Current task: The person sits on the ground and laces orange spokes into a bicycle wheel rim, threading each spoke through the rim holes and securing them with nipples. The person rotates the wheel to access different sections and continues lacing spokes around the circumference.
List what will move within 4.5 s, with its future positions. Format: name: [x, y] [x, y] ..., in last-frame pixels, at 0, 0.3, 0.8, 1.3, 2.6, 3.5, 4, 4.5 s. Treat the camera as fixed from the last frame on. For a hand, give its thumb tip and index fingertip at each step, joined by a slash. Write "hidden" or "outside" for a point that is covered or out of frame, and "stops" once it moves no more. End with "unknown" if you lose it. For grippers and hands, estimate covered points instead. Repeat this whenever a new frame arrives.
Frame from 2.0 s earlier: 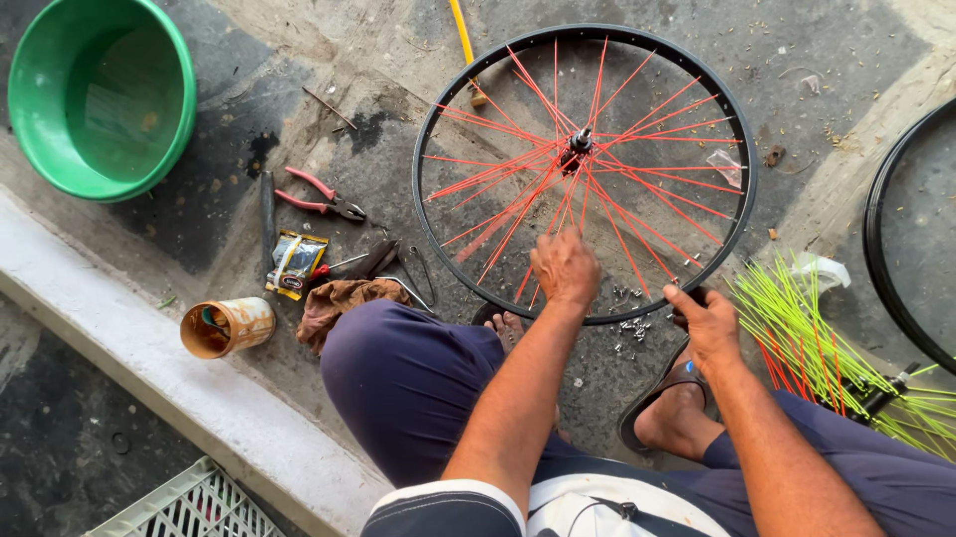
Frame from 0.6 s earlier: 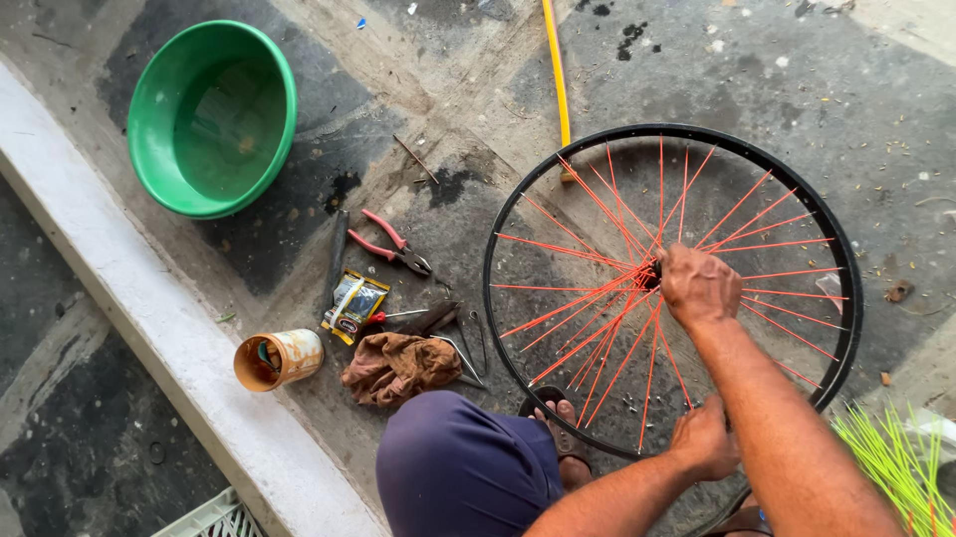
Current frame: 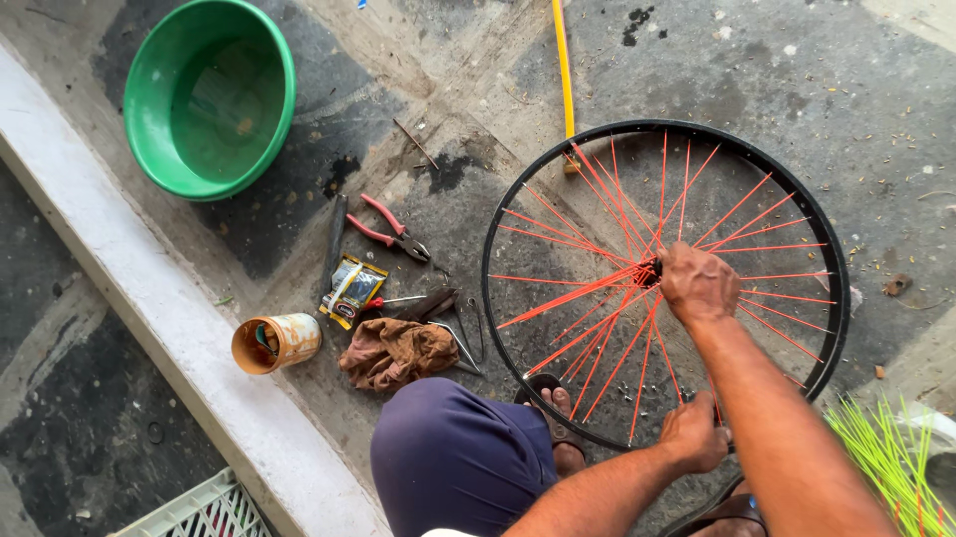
black bicycle wheel with orange spokes: [663, 286] [664, 278] [683, 272] [682, 283] [689, 294] [685, 293] stops
left hand: [733, 432]/[712, 405] [735, 437]/[720, 399] [775, 419]/[760, 403] [784, 429]/[765, 420] [788, 435]/[769, 427] [786, 416]/[772, 422] [784, 409]/[770, 414] [783, 405]/[769, 410]
right hand: [663, 252]/[676, 266] [658, 251]/[672, 267] [841, 426]/[830, 412] [819, 476]/[822, 474] [793, 472]/[797, 466] [797, 474]/[804, 462] stops

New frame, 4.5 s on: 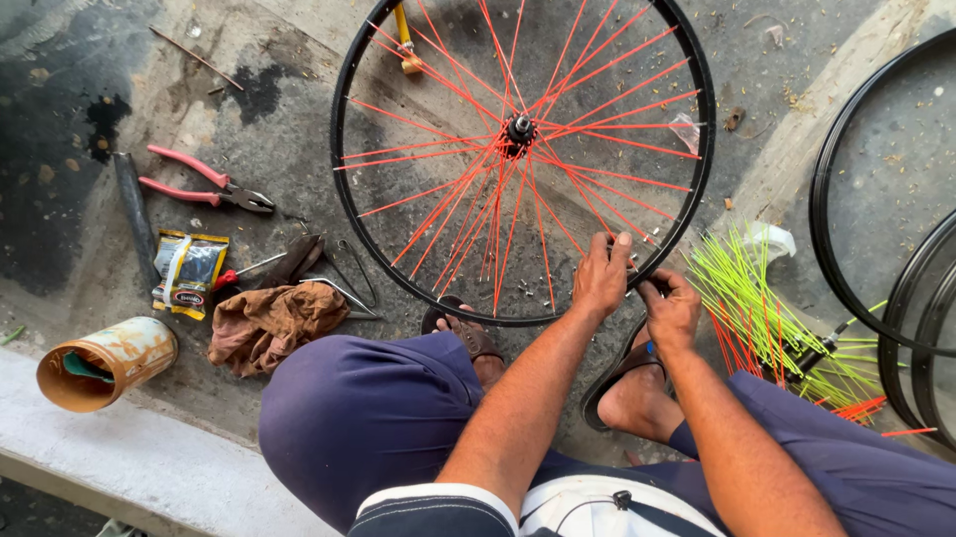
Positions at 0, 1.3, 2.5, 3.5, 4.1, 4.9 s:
black bicycle wheel with orange spokes: [521, 142] [521, 138] [516, 140] [517, 133] [509, 122] [526, 116]
left hand: [625, 236]/[616, 242] [624, 232]/[615, 240] [622, 230]/[612, 244] [621, 226]/[605, 233] [609, 215]/[597, 225] [495, 159]/[494, 155]
right hand: [640, 284]/[642, 275] [641, 280]/[644, 272] [637, 281]/[643, 273] [633, 278]/[641, 265] [623, 263]/[630, 253] [628, 236]/[625, 242]

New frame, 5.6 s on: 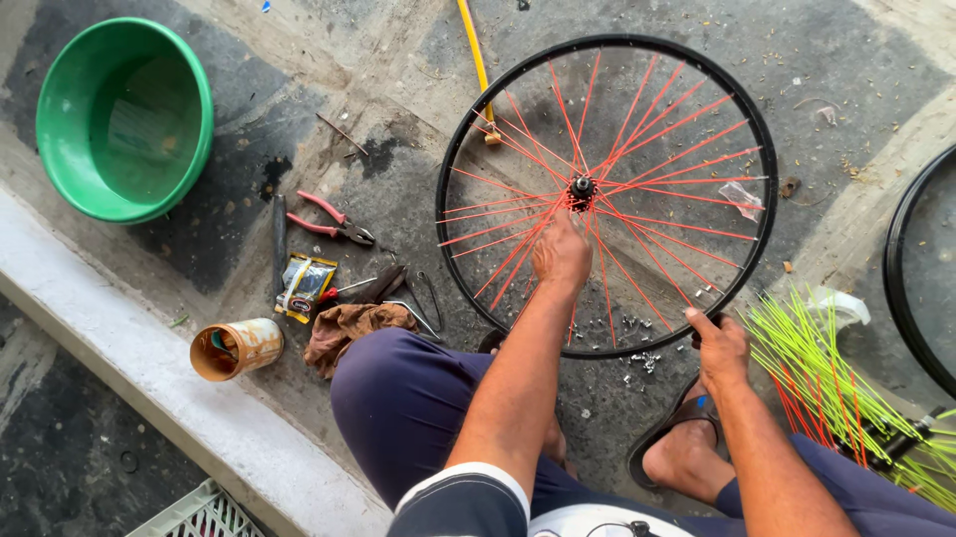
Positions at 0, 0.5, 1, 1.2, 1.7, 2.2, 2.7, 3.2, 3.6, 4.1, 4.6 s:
left hand: [574, 222]/[562, 220] [644, 313]/[633, 312] [676, 323]/[667, 320] [678, 320]/[672, 320] [688, 320]/[678, 319] [691, 319]/[679, 319] [695, 319]/[682, 319] [694, 321]/[681, 318] [689, 316]/[675, 304] [679, 323]/[680, 325] [687, 329]/[694, 326]
right hand: [692, 310]/[695, 318] [711, 303]/[709, 309] [737, 313]/[732, 312] [745, 342]/[744, 330] [717, 352]/[719, 352] [707, 355]/[711, 347] [710, 355]/[710, 350] [702, 351]/[705, 348] [704, 349]/[702, 340] [709, 347]/[714, 336] [709, 346]/[712, 333]

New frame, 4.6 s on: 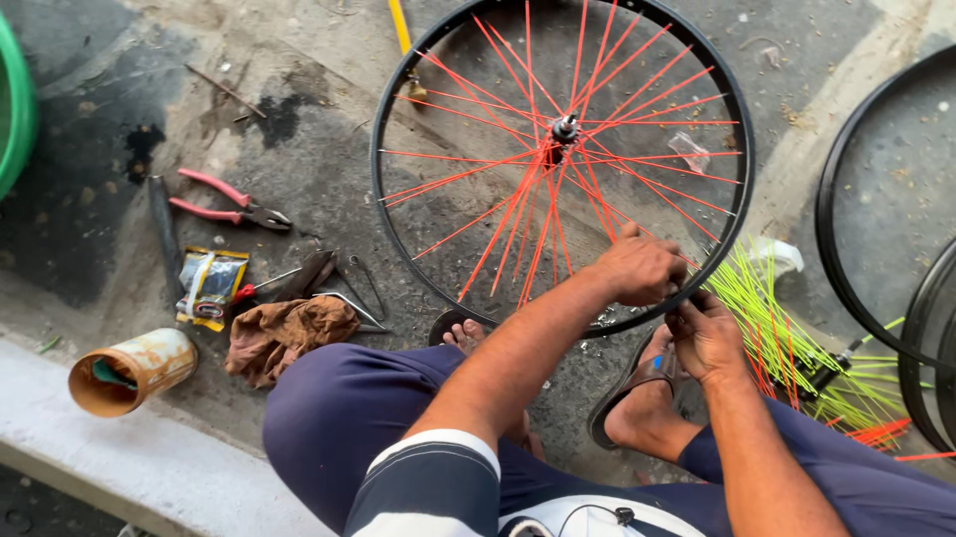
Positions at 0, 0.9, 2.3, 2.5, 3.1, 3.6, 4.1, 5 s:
black bicycle wheel with orange spokes: [562, 152] [563, 154] [562, 152] [561, 153] [546, 161] [572, 175] stops
left hand: [670, 290]/[675, 285] [676, 293]/[671, 289] [669, 289]/[667, 286] [670, 288]/[662, 285] [607, 118]/[618, 96] [380, 91]/[369, 103] [379, 109]/[363, 92] [386, 99]/[364, 97]
right hand: [683, 300]/[685, 286] [685, 304]/[688, 290] [706, 284]/[688, 287] [704, 282]/[687, 287] [672, 272]/[655, 265] [664, 294]/[661, 291] [664, 280]/[652, 291] [649, 282]/[649, 286]

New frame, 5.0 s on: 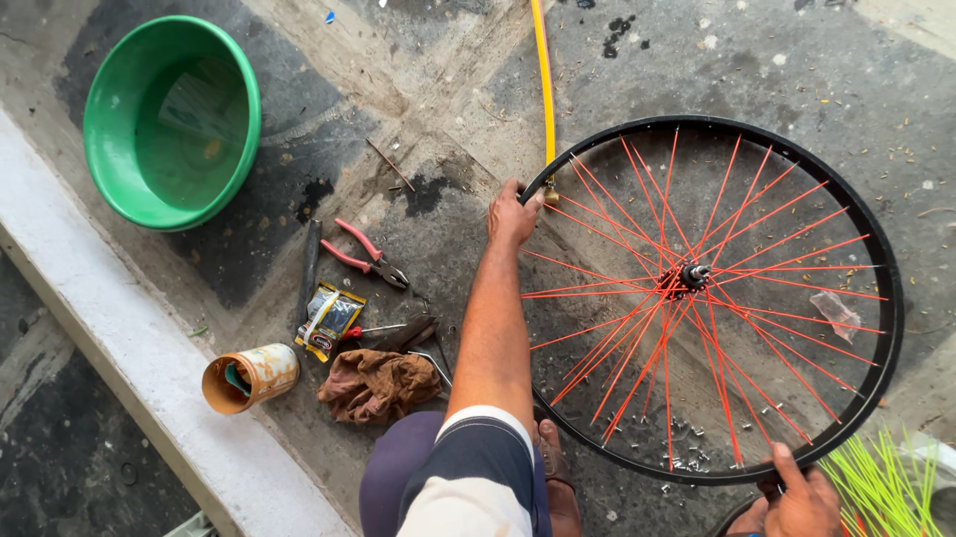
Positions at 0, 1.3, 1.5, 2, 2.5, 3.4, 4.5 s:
left hand: [542, 195]/[525, 190] [527, 199]/[518, 200] [535, 202]/[521, 189] [531, 198]/[522, 190] [527, 199]/[517, 184] [516, 181]/[516, 178] [506, 238]/[500, 233]
right hand: [782, 443]/[781, 448] [781, 436]/[780, 440] [782, 435]/[779, 441] [776, 436]/[774, 442] [772, 437]/[770, 444] [757, 442]/[754, 454] [777, 449]/[769, 456]

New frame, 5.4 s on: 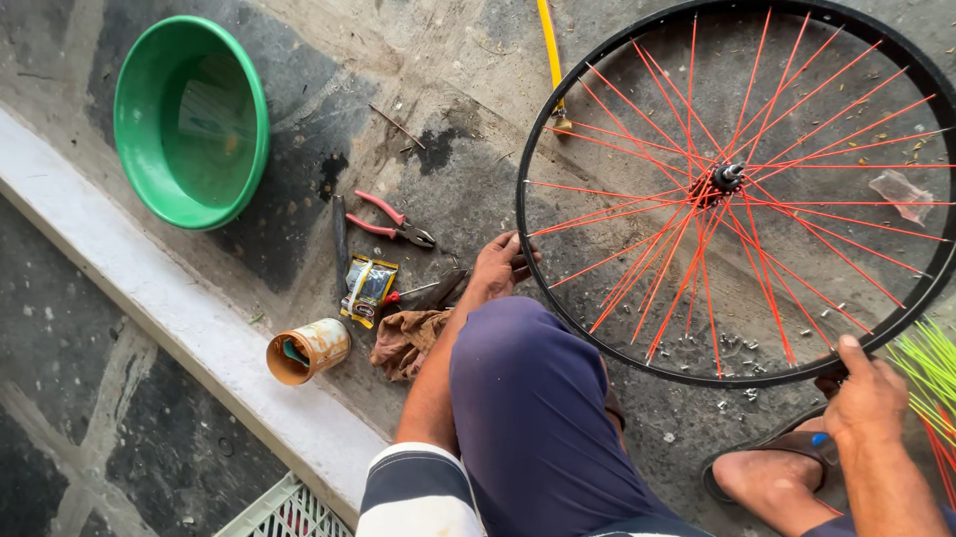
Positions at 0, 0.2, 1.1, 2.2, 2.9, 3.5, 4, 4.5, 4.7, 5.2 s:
black bicycle wheel with orange spokes: [738, 191] [738, 191] [744, 194] [749, 209] [743, 215] [757, 210] [759, 223] stops
left hand: [516, 235]/[525, 236] [515, 235]/[525, 235] [541, 274]/[540, 276] [592, 351]/[595, 327] [615, 334]/[608, 329] [604, 348]/[605, 318] [596, 352]/[609, 332] stops
right hand: [847, 341]/[843, 348] [845, 341]/[843, 348] [846, 346]/[847, 357] [840, 355]/[843, 365] [836, 362]/[835, 370] [841, 363]/[841, 371] [840, 376]/[840, 386] [842, 379]/[843, 389] [833, 383]/[834, 391] [832, 377]/[833, 388]

